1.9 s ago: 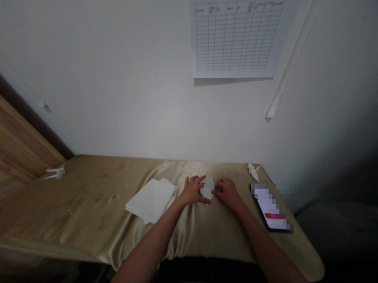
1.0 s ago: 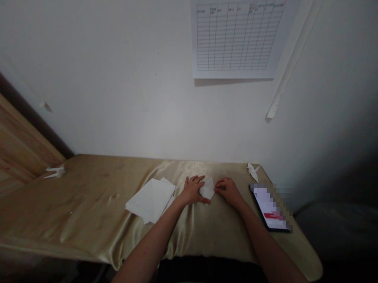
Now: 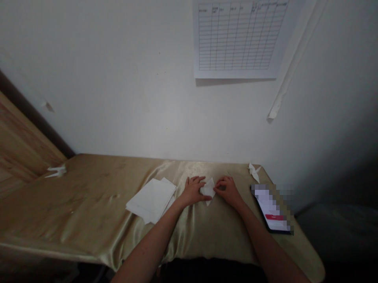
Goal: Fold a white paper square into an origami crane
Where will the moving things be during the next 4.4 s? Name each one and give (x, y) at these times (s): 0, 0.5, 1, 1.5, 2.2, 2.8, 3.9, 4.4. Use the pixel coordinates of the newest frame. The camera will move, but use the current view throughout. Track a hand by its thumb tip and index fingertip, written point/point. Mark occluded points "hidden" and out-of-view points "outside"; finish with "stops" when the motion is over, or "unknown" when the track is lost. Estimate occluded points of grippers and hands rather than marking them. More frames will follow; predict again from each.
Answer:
partly folded white origami paper: (209, 190) (208, 192) (209, 194) (210, 196) (209, 197) stops
left hand: (211, 200)/(208, 187) (211, 194)/(207, 187) (209, 189)/(208, 186) stops

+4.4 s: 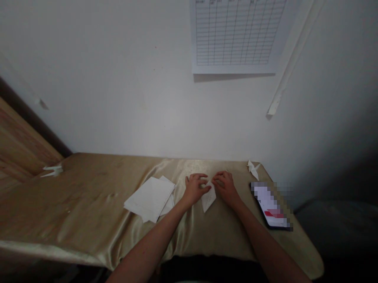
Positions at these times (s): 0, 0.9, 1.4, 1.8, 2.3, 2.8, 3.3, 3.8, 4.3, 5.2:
right hand: (213, 181)/(212, 181) (215, 185)/(215, 186) (216, 184)/(216, 187) (217, 187)/(217, 186) (216, 187)/(216, 187) (215, 189)/(215, 188) (214, 189)/(215, 188) (214, 189)/(215, 187) (207, 193)/(214, 186) (210, 205)/(214, 187)

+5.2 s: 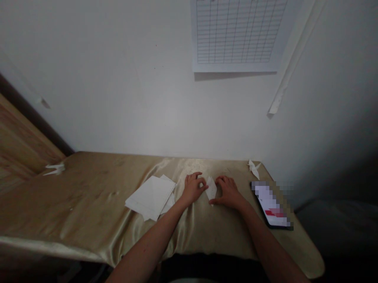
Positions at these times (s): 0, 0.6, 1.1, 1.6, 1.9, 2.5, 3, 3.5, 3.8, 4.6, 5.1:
left hand: (206, 187)/(205, 186) (207, 186)/(208, 185) (209, 185)/(209, 185) (210, 186)/(209, 186) (211, 185)/(210, 185) (210, 186)/(210, 186) (210, 186)/(210, 186) (207, 185)/(207, 182) (205, 188)/(207, 184) (205, 189)/(207, 185) (205, 191)/(213, 187)
right hand: (211, 204)/(214, 186) (215, 184)/(215, 183) (215, 181)/(214, 183) (214, 182)/(216, 184) (214, 182)/(215, 182) (215, 180)/(214, 180) (216, 179)/(214, 180) (215, 188)/(215, 189) stops

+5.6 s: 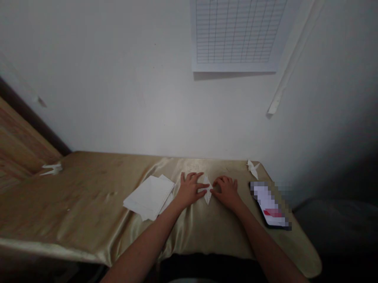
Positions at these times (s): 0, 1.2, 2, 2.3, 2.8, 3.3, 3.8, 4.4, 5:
left hand: (206, 192)/(209, 186) (202, 185)/(201, 184) (203, 188)/(208, 185) (203, 187)/(207, 182) (203, 187)/(206, 178) (205, 187)/(205, 178) stops

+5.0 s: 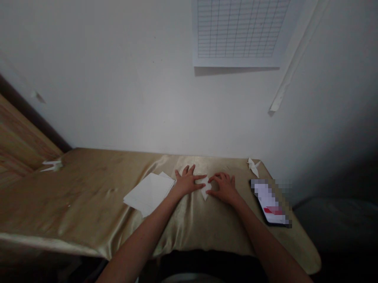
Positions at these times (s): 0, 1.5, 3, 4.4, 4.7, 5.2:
left hand: (206, 186)/(205, 176) (205, 187)/(206, 176) (204, 198)/(202, 183) (205, 207)/(202, 184) (205, 200)/(202, 184) (202, 193)/(202, 183)
right hand: (207, 191)/(209, 182) (206, 197)/(209, 182) (209, 193)/(208, 183) (209, 194)/(208, 183) (209, 191)/(208, 183) (207, 200)/(208, 183)

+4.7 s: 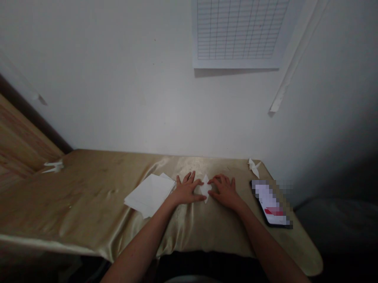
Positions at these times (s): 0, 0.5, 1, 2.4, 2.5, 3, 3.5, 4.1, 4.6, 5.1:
left hand: (206, 201)/(203, 185) (202, 194)/(202, 184) (202, 186)/(202, 184) (206, 208)/(204, 182) (206, 207)/(205, 181) (195, 197)/(205, 185) (202, 194)/(206, 187) (205, 193)/(205, 187) (206, 189)/(204, 187) (206, 190)/(204, 187)
right hand: (210, 192)/(209, 184) (208, 201)/(209, 184) (209, 196)/(209, 184) (212, 191)/(210, 183) (214, 188)/(210, 183) (214, 191)/(208, 183) (212, 192)/(209, 188) (211, 189)/(210, 191) stops

